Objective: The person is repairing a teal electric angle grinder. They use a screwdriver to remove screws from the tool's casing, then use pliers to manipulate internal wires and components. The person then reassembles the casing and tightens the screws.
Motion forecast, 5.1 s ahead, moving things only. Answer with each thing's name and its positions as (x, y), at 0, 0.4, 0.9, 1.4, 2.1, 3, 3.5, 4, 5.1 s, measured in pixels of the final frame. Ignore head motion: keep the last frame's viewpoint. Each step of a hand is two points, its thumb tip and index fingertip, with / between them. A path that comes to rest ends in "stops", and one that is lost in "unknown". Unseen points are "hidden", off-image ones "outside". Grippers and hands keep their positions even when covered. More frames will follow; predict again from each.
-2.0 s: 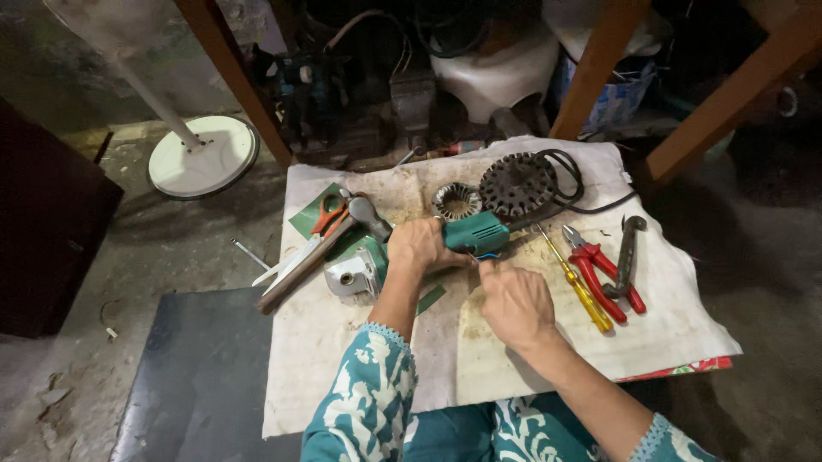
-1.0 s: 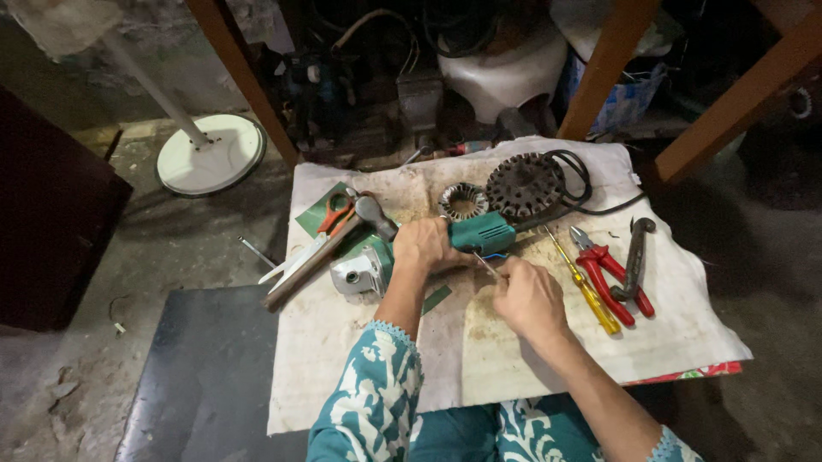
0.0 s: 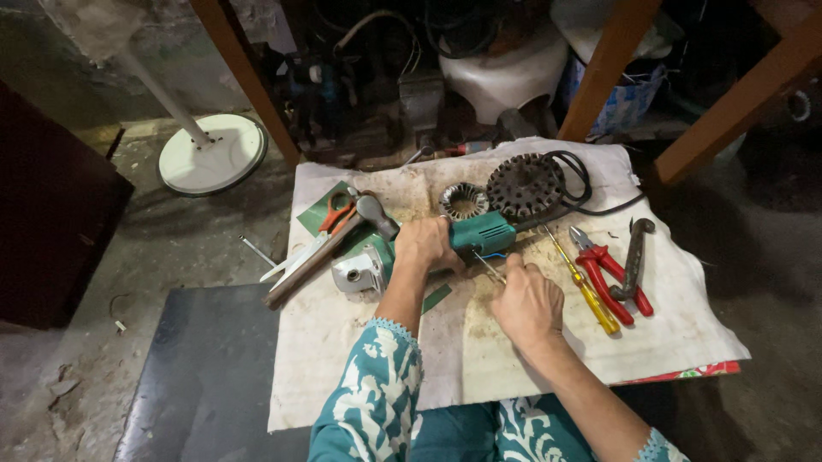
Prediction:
olive-handled screwdriver: (501, 278) (498, 276) (499, 273) (513, 291) (548, 279) stops
right hand: (502, 283)/(517, 273) (505, 297)/(520, 276) (507, 285)/(517, 261) (525, 284)/(518, 271) (473, 256)/(486, 252) (478, 253)/(486, 254) (478, 255)/(483, 249) (476, 255)/(481, 251) (496, 263)/(520, 251)

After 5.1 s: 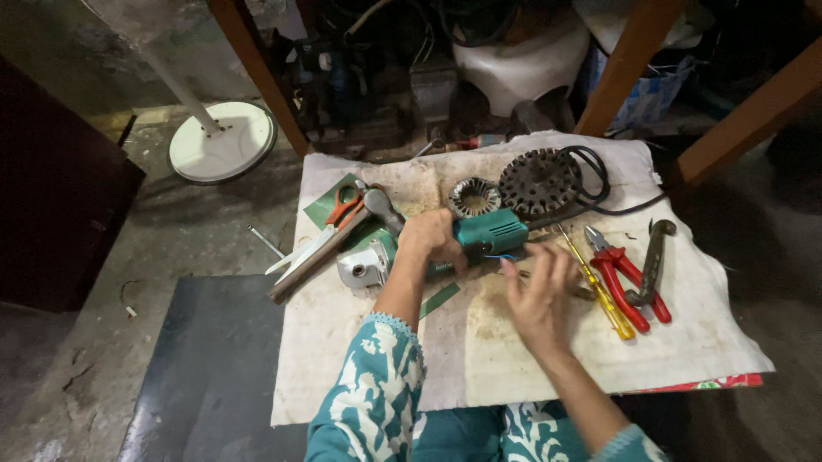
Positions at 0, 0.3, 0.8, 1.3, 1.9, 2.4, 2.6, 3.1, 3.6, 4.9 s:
olive-handled screwdriver: (568, 289) (540, 297) (521, 294) (513, 289) (518, 281) (517, 282) (514, 284) (524, 305) (543, 311) (543, 311)
left hand: (459, 272)/(446, 240) (459, 274)/(444, 246) (470, 279)/(445, 242) (485, 271)/(444, 238) (489, 270)/(444, 238) (487, 270)/(445, 236) (485, 272)/(445, 235) (469, 278)/(444, 240) (460, 276)/(443, 246) (462, 274)/(446, 241)
right hand: (504, 263)/(529, 251) (546, 309)/(553, 300) (523, 299)/(528, 291) (513, 291)/(517, 290) (515, 277)/(523, 286) (509, 274)/(526, 273) (505, 282)/(514, 275) (528, 313)/(539, 300) (481, 257)/(492, 251) (493, 259)/(497, 254)

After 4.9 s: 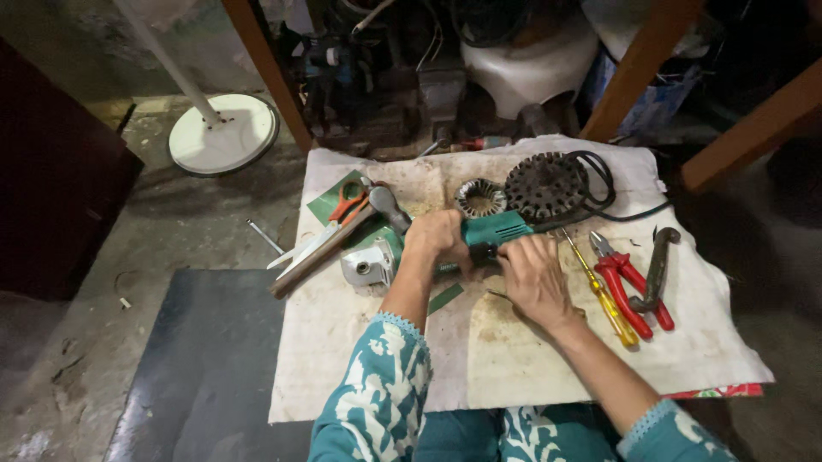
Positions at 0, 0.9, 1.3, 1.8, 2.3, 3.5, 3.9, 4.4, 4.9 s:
right hand: (501, 259)/(504, 254) (487, 255)/(502, 251) (489, 255)/(500, 255) (489, 251)/(500, 257) (488, 251)/(500, 253) (489, 255)/(501, 255) (509, 261)/(518, 263) (553, 275)/(562, 272) (485, 268)/(495, 240)

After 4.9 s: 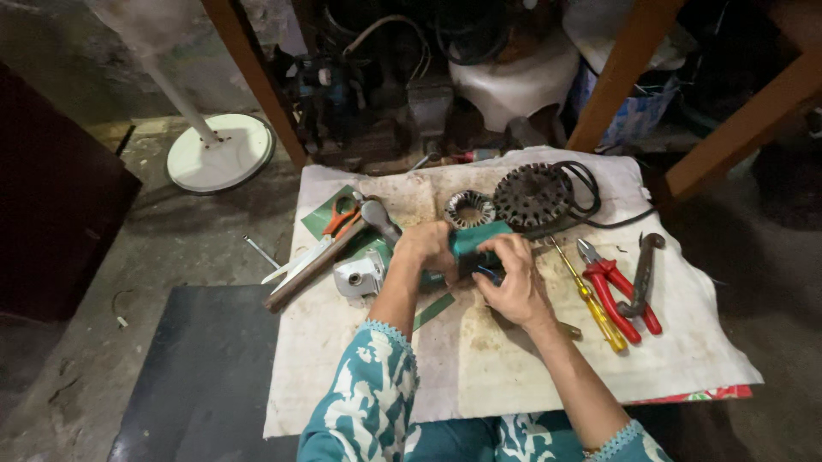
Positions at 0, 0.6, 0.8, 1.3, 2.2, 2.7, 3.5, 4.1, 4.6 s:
small black plastic cover: (489, 272) (482, 262) (483, 261) (510, 270) (538, 260) (528, 265) hidden hidden hidden
left hand: (449, 282)/(441, 252) (448, 282)/(440, 257) (449, 281)/(440, 258) (451, 282)/(441, 257) (453, 281)/(453, 262) (457, 274)/(457, 244) (458, 277)/(449, 242) (451, 279)/(443, 247) (452, 278)/(444, 246)
right hand: (475, 276)/(484, 249) (471, 271)/(478, 248) (480, 273)/(485, 254) (507, 279)/(519, 272) (539, 264)/(545, 253) (535, 270)/(538, 249) (511, 287)/(509, 273) (488, 246)/(481, 242) (479, 241)/(478, 241)

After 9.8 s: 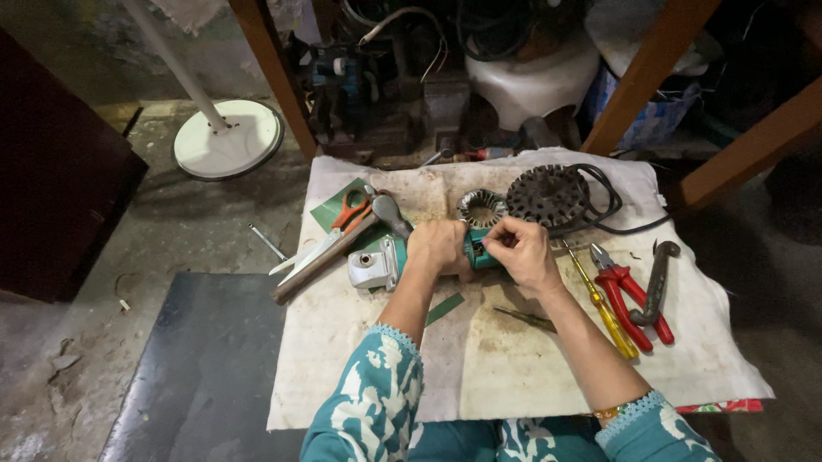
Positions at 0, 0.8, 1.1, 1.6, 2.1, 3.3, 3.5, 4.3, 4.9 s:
left hand: (463, 280)/(456, 248) (465, 267)/(456, 244) (464, 268)/(453, 248) (466, 271)/(458, 245) (467, 275)/(457, 248) (467, 278)/(458, 249) (469, 278)/(455, 250) (467, 275)/(457, 250) (484, 267)/(459, 239)

